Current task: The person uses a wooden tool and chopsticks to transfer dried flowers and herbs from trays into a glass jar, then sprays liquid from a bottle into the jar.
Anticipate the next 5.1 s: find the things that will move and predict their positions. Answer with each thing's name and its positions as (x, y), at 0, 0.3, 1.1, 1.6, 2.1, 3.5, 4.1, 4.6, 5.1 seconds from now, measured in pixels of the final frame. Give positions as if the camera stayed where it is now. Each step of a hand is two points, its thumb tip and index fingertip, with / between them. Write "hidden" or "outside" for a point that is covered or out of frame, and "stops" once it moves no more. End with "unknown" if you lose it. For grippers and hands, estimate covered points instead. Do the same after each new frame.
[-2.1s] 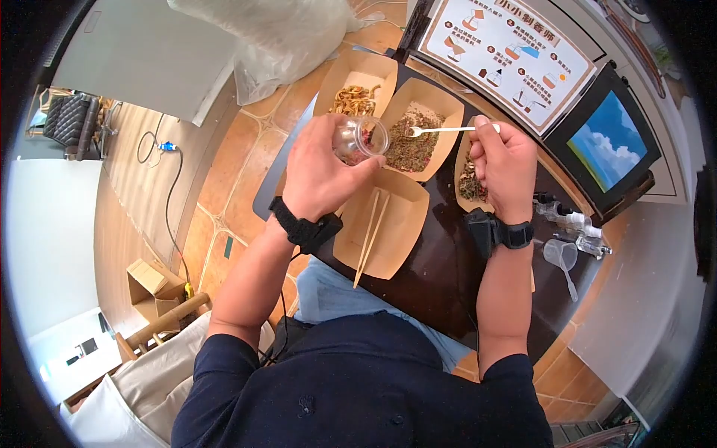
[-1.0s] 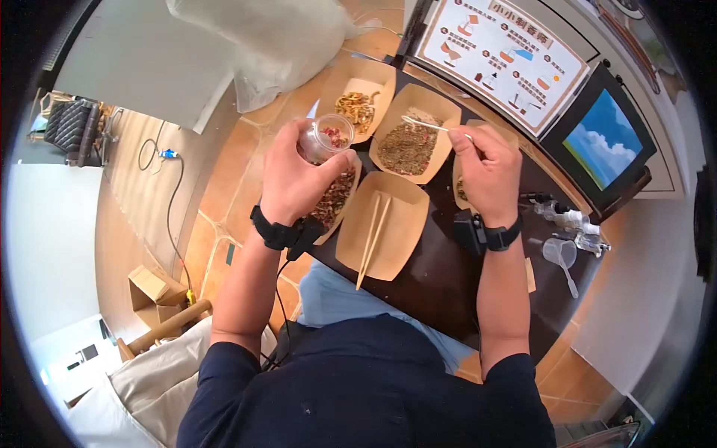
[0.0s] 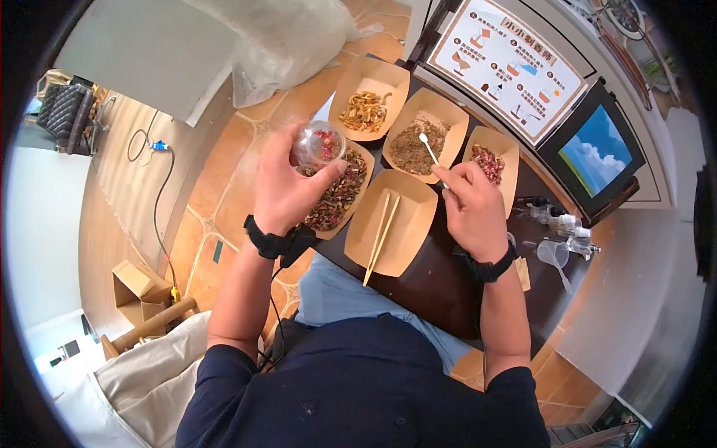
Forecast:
small clear glass jar: (318, 147) (329, 153) (317, 152) (312, 146) (309, 146) (330, 151) (363, 161) (379, 170) (372, 174)
wooden tongs (chopsticks): (381, 236) (381, 236) (380, 240) (458, 155) (416, 75) (382, 115) (503, 136) (546, 228) (494, 245)
left hand: (339, 166)/(309, 127) (342, 178)/(317, 127) (343, 174)/(310, 128) (334, 165)/(298, 127) (327, 165)/(294, 128) (347, 171)/(316, 128) (379, 183)/(349, 134) (397, 193)/(371, 146) (393, 198)/(364, 149)
right hand: (444, 192)/(437, 172) (433, 198)/(426, 183) (392, 242)/(387, 239) (433, 163)/(434, 150) (406, 84)/(401, 72) (366, 132)/(361, 115) (489, 144)/(499, 122) (532, 225)/(539, 214) (486, 247)/(490, 231)

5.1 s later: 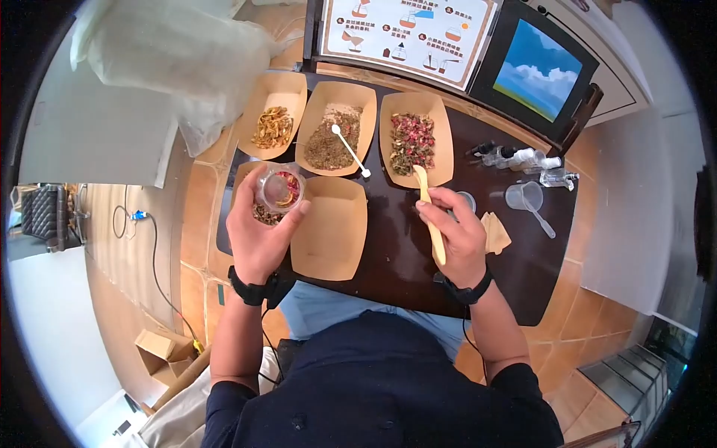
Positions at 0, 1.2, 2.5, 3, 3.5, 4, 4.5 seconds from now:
small clear glass jar: (279, 189) (273, 198) (361, 219) (404, 219) (431, 222) (457, 216) (450, 221)
wooden tongs (chopsticks): (430, 215) (396, 229) (443, 304) stops
left hand: (306, 204)/(266, 169) (302, 213)/(261, 177) (377, 245)/(354, 176) (419, 247)/(402, 192) (442, 246)/(416, 189) (455, 234)/(446, 190) (449, 238)/(442, 195)
right hand: (430, 219)/(422, 201) (400, 244)/(389, 226) (458, 228)/(471, 193) (459, 227)/(465, 198) (460, 230)/(471, 199) (561, 249)/(571, 240) (511, 196)/(519, 175)

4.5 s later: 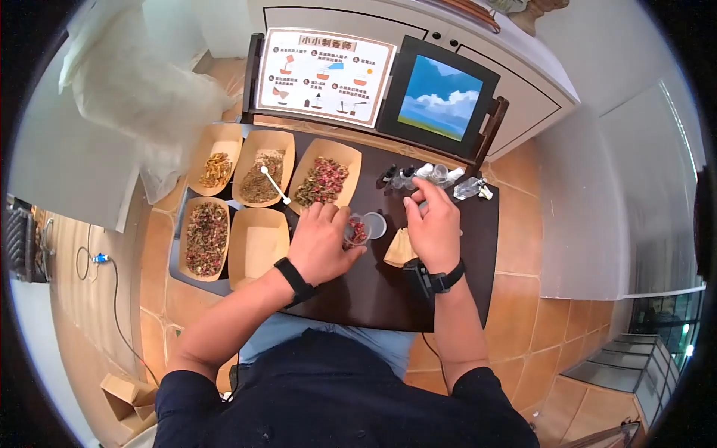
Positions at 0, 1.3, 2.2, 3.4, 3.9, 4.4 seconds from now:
small clear glass jar: (354, 231) (352, 264) stops
small clear spray bottle: (447, 180) (447, 180) (444, 182) (363, 225) (339, 230) (326, 243)
white spray pump cap with tube: (456, 174) (456, 174) (457, 173) (386, 213) (366, 222) (351, 236)
left hand: (360, 249)/(347, 212) (334, 182)/(349, 173) (334, 235)/(335, 216) (366, 238)/(360, 210) (344, 242)/(345, 216) (332, 254)/(334, 229)
right hand: (408, 203)/(413, 185) (362, 254)/(362, 247) (461, 178)/(462, 164) (389, 207)/(391, 210) (360, 221)/(362, 220) (356, 239)/(349, 225)

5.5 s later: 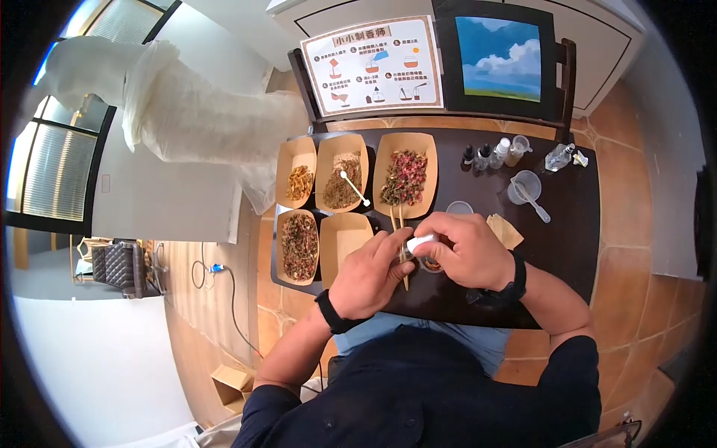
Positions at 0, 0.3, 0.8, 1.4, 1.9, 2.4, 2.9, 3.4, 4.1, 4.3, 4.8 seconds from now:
small clear spray bottle: (403, 253) (403, 253) (403, 257) (401, 257) (401, 255) (402, 251) (416, 258) (423, 256) (422, 257) (419, 256) (412, 256)
white spray pump cap with tube: (421, 242) (426, 242) (428, 246) (423, 244) (426, 244) (452, 218) (466, 210) (466, 207) (468, 208) stops
left hand: (408, 265)/(408, 232) (412, 266)/(411, 226) (413, 272)/(413, 229) (411, 269)/(408, 235) (412, 266)/(408, 239) (407, 265)/(406, 237) (414, 270)/(419, 244) (416, 267)/(427, 237) (415, 268)/(424, 247) (411, 267)/(418, 243) (410, 267)/(415, 242)
right hand: (423, 249)/(425, 238) (421, 254)/(423, 242) (425, 263)/(421, 250) (427, 253)/(423, 238) (419, 260)/(417, 240) (454, 228)/(444, 216) (471, 219)/(462, 208) stops

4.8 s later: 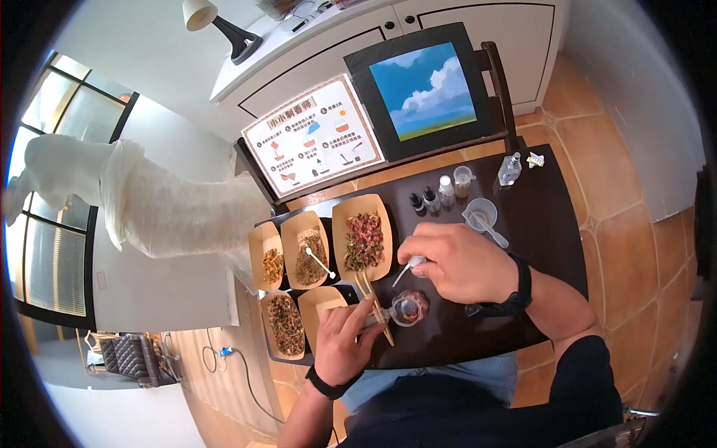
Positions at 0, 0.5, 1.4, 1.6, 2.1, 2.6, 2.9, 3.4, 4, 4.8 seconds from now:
small clear spray bottle: (378, 318) (363, 306) (365, 317) (364, 319) (364, 319) (366, 324) (360, 319) (363, 320) (371, 318) (479, 182)
white spray pump cap with tube: (416, 261) (412, 255) (385, 304) (389, 303) (382, 306) (390, 303) (385, 306) (386, 310) (394, 315) (483, 168)
left hand: (379, 328)/(376, 306) (368, 319)/(354, 297) (382, 321)/(369, 297) (378, 325)/(368, 301) (377, 323)/(366, 299) (379, 326)/(368, 303) (376, 325)/(365, 302) (376, 325)/(365, 303) (392, 330)/(374, 298) (392, 324)/(385, 303)
right hand: (419, 271)/(410, 262) (416, 265)/(406, 255) (389, 311)/(382, 303) (381, 319)/(396, 302) (379, 331)/(371, 295) (378, 321)/(385, 302) (378, 323)/(388, 303) (378, 326)/(391, 308) (389, 323)/(395, 308) (487, 171)/(487, 164)

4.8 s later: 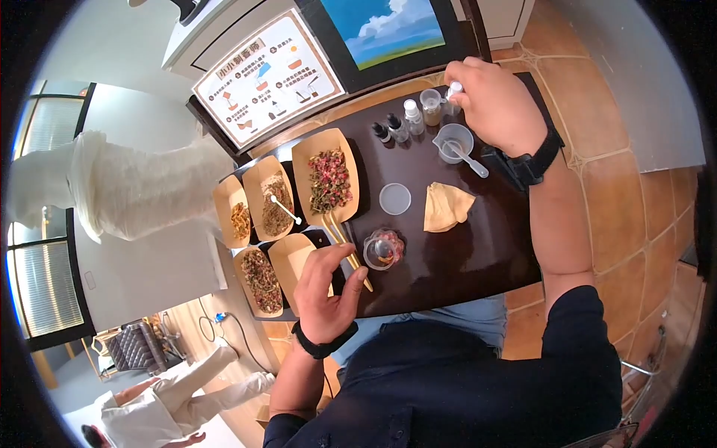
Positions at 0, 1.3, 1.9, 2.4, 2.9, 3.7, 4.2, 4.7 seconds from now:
small clear spray bottle: (416, 123) (416, 123) (409, 124) (411, 120) hidden hidden (340, 280) (344, 263)
white spray pump cap with tube: (411, 108) (411, 108) (408, 107) (412, 98) (342, 261) (344, 282) (350, 270) (363, 234)
left hand: (363, 270)/(350, 247) (357, 269)/(349, 253) (356, 270)/(348, 255) (357, 271)/(348, 256) (364, 275)/(347, 241) (357, 291)/(348, 268) (354, 290)/(328, 244) (354, 282)/(331, 250)
right hand: (458, 93)/(458, 85) (422, 120)/(414, 114) (419, 130)/(412, 120) (424, 121)/(418, 109) (360, 289)/(352, 283) (356, 283)/(350, 278) (360, 287)/(346, 271) (359, 248)/(350, 234)

